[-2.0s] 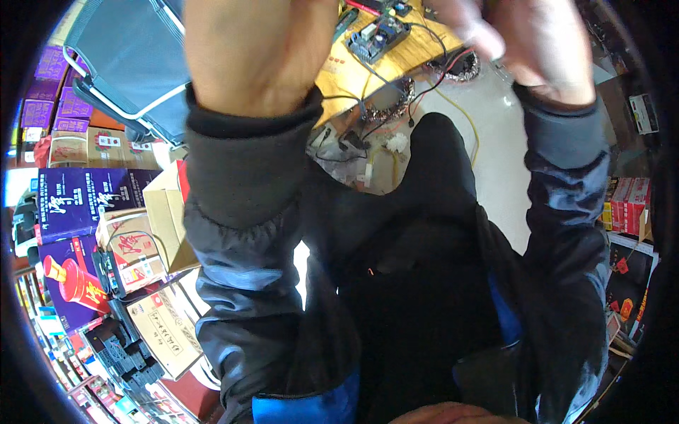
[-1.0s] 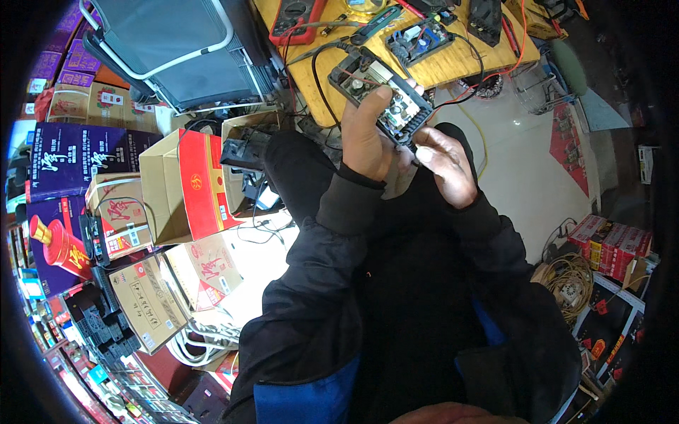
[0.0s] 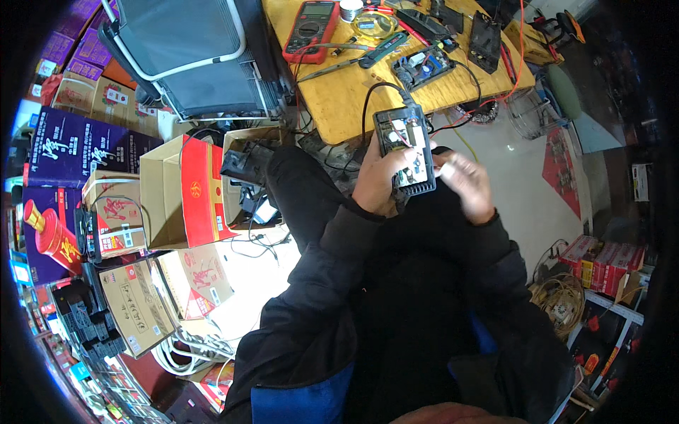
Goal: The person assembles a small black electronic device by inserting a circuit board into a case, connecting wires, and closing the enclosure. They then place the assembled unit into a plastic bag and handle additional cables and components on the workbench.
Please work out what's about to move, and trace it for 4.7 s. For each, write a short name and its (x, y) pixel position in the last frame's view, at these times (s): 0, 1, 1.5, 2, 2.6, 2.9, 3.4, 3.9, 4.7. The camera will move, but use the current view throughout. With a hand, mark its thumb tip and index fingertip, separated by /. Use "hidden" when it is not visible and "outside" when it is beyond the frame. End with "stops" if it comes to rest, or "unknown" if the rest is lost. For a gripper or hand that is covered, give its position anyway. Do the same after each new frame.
black charger case with circuit board and cord: (404, 151) (413, 176) (414, 178) (413, 186) (415, 182) (409, 191) (409, 189) (410, 187) (415, 187)
left hand: (408, 150)/(418, 131) (426, 182)/(427, 152) (433, 195)/(427, 154) (428, 204)/(426, 165) (427, 204)/(424, 164) (417, 194)/(424, 168) (419, 194)/(421, 165) (421, 201)/(420, 164) (428, 212)/(422, 168)
right hand: (440, 165)/(432, 168) (448, 138)/(432, 129) (447, 145)/(435, 138) (447, 152)/(434, 145) (447, 153)/(447, 153) (442, 146)/(440, 153) (439, 149)/(435, 149) (448, 163)/(442, 151) (450, 166)/(444, 155)

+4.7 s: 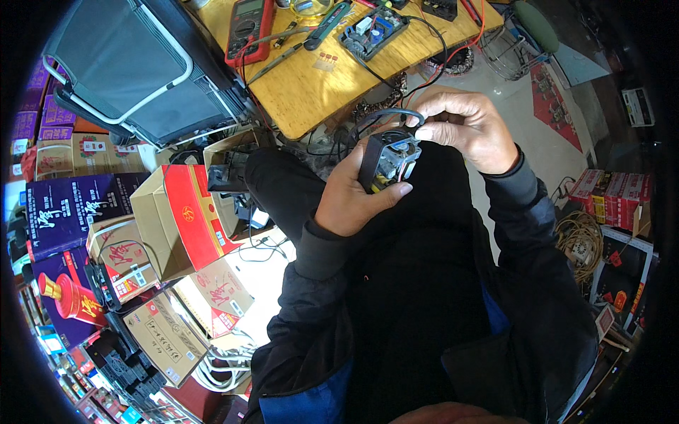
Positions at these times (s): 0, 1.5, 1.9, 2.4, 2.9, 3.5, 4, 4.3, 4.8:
black charger case with circuit board and cord: (388, 164) (361, 155) (362, 147) (365, 153) (368, 161) (363, 159) stops
black plastic charger lid: outside outside outside outside outside outside outside (433, 14) (443, 51)
left hand: (409, 188)/(394, 140) (337, 138)/(371, 119) (315, 117)/(357, 97) (314, 116)/(362, 98) (341, 115)/(372, 111) (330, 114)/(361, 110) (327, 119)/(354, 111) (325, 117)/(355, 110) (319, 121)/(348, 111)
right hand: (421, 133)/(411, 123) (367, 104)/(358, 96) (364, 93)/(357, 74) (368, 102)/(358, 76) (367, 111)/(360, 73) outside (412, 7)/outside (450, 56)/(488, 11) (464, 97)/(502, 47)

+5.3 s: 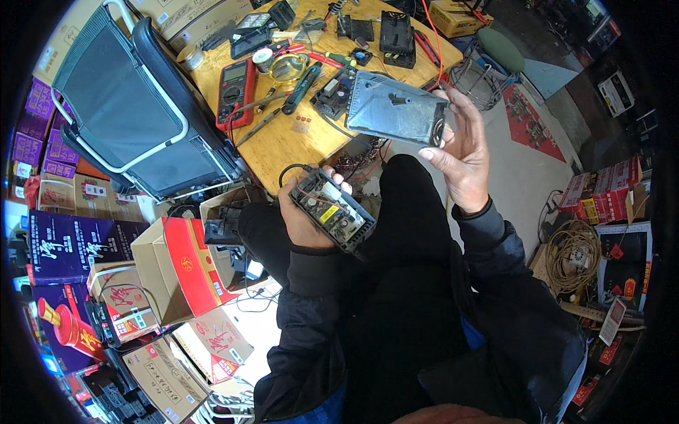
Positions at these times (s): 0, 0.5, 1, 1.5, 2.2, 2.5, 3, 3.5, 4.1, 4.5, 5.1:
black charger case with circuit board and cord: (332, 210) (332, 208) (338, 201) (337, 199) (348, 198) (346, 199) (349, 199) (351, 202) (354, 203) (349, 200) (341, 201)
black plastic charger lid: (396, 109) (384, 119) (366, 149) (396, 128) (380, 191) (364, 193) (365, 191) (366, 191) (360, 195) (347, 189) (348, 190)
left hand: (292, 180)/(315, 168) (290, 176)/(311, 171) (296, 168)/(322, 162) (296, 165)/(329, 161) (311, 168)/(334, 162) (310, 166)/(326, 158) (312, 165)/(328, 158) (316, 165)/(335, 153) (318, 161)/(340, 152) (315, 165)/(333, 154) (301, 173)/(322, 158)
right hand: (422, 152)/(453, 90) (413, 156)/(439, 94) (398, 180)/(393, 128) (421, 152)/(429, 104) (376, 182)/(363, 120) (352, 180)/(341, 125) (349, 180)/(344, 128) (344, 183)/(343, 129) (339, 187)/(348, 140) (361, 222)/(356, 152) (360, 227)/(354, 168)

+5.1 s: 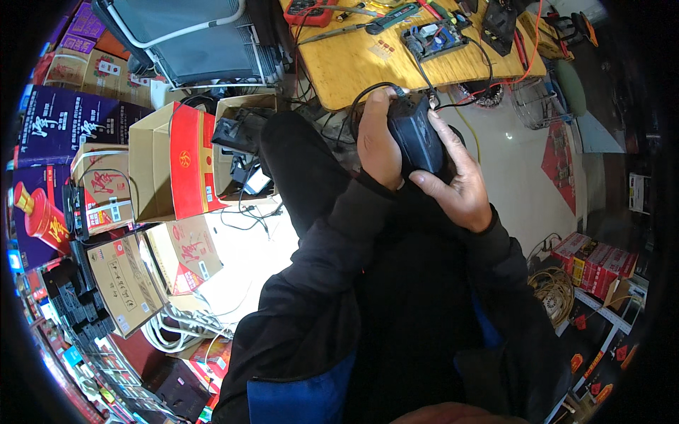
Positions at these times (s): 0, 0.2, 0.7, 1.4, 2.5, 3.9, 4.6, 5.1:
black charger case with circuit board and cord: (405, 143) (409, 148) (406, 152) (407, 151) (384, 100) (402, 138) (419, 120) (431, 127)
black plastic charger lid: (419, 136) (423, 142) (420, 146) (418, 147) (389, 99) (412, 132) (426, 118) (438, 124)
left hand: (374, 96)/(398, 92) (371, 96)/(407, 95) (372, 101)/(407, 99) (371, 94)/(397, 103) (376, 86)/(388, 70) (359, 114)/(387, 98) (355, 108)/(398, 99) (383, 118)/(381, 95)
right hand: (416, 179)/(433, 116) (415, 190)/(434, 123) (414, 194)/(432, 126) (411, 180)/(422, 119) (410, 152)/(401, 157) (407, 171)/(423, 133) (443, 153)/(416, 126) (469, 161)/(437, 125)

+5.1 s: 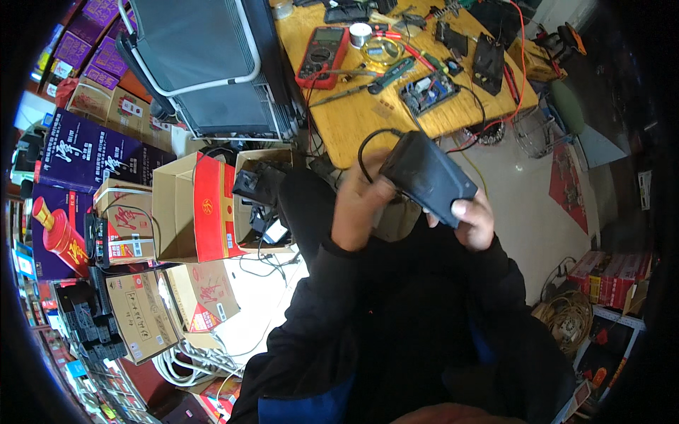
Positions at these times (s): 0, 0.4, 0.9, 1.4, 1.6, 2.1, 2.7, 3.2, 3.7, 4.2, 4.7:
black charger case with circuit board and cord: (426, 178) (370, 172) (115, 265) (368, 267) (312, 208) (270, 198) (65, 250) (179, 234) (196, 231) (95, 213) (208, 212)
black plastic charger lid: (432, 175) (374, 168) (121, 261) (374, 261) (320, 206) (280, 188) (71, 240) (185, 232) (201, 232) (97, 222) (215, 212)
left hand: (383, 175)/(382, 153) (358, 190)/(371, 157) (134, 269)/(148, 235) (350, 296)/(344, 239) (319, 238)/(305, 178) (269, 195)/(269, 172) (71, 244)/(71, 247) (191, 230)/(181, 241) (210, 237)/(201, 244) (103, 235)/(102, 226) (227, 219)/(214, 225)
right hand: (460, 206)/(433, 175) (405, 250)/(415, 162) (398, 220)/(395, 213) (374, 180)/(373, 175) (353, 205)/(350, 192) (342, 235)/(326, 211) (388, 223)/(373, 200) (379, 223)/(370, 206) (374, 227)/(368, 211) stops

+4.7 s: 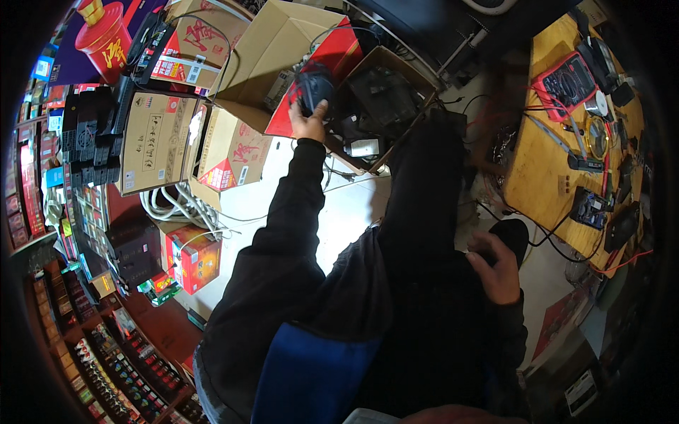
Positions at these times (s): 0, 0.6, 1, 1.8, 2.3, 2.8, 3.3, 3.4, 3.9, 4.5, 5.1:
black charger case with circuit board and cord: (314, 87) (357, 126) stops
black plastic charger lid: (314, 85) (340, 109) (358, 127) stops
empty black plastic case half: (622, 227) (622, 227) (622, 227) (622, 227) (617, 226) (624, 229) (557, 171) (557, 173) (557, 172) (556, 166) (558, 182)
small wooden-handled brush: hidden hidden hidden hidden hidden (629, 269) (622, 255) (621, 253) (615, 243) (615, 176) hidden
left hand: (324, 102)/(303, 96) (323, 120)/(321, 113) (464, 182)/(466, 178) (536, 188)/(530, 185) (534, 185)/(528, 180) (553, 182)/(551, 185) (544, 173)/(548, 166) (545, 174)/(548, 168) (544, 174)/(548, 164) (545, 165)/(546, 160) (545, 182)/(547, 173)
right hand: (470, 256)/(475, 236) (480, 265)/(488, 243) (541, 259)/(544, 252) (607, 243)/(615, 248) (602, 237)/(606, 238) (592, 267)/(600, 261) (613, 223)/(612, 220) (608, 213)/(606, 213) (611, 248)/(614, 241) (611, 194)/(615, 189) (615, 146)/(614, 140)

